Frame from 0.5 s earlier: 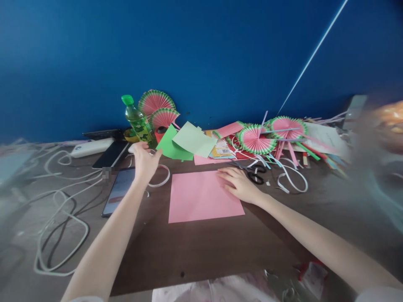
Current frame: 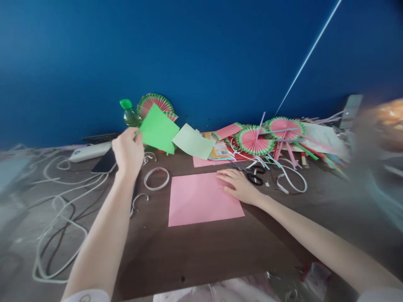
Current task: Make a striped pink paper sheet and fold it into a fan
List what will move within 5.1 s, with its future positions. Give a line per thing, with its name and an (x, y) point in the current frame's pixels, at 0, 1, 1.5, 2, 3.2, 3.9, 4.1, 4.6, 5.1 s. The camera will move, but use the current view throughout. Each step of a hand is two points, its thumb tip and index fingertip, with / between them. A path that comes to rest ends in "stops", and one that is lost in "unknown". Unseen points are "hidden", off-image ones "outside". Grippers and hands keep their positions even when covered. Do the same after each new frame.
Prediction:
bright green paper sheet: (159, 130) (194, 178) (195, 178) (190, 172) (190, 173) stops
black-handled scissors: (253, 173) (250, 170) (256, 165) hidden (232, 163) stops
left hand: (141, 136)/(141, 132) (173, 179)/(172, 179) (172, 179)/(171, 179) (168, 177)/(167, 177) stops
right hand: (222, 187)/(214, 177) (256, 176)/(250, 167) (269, 169)/(253, 156) unknown

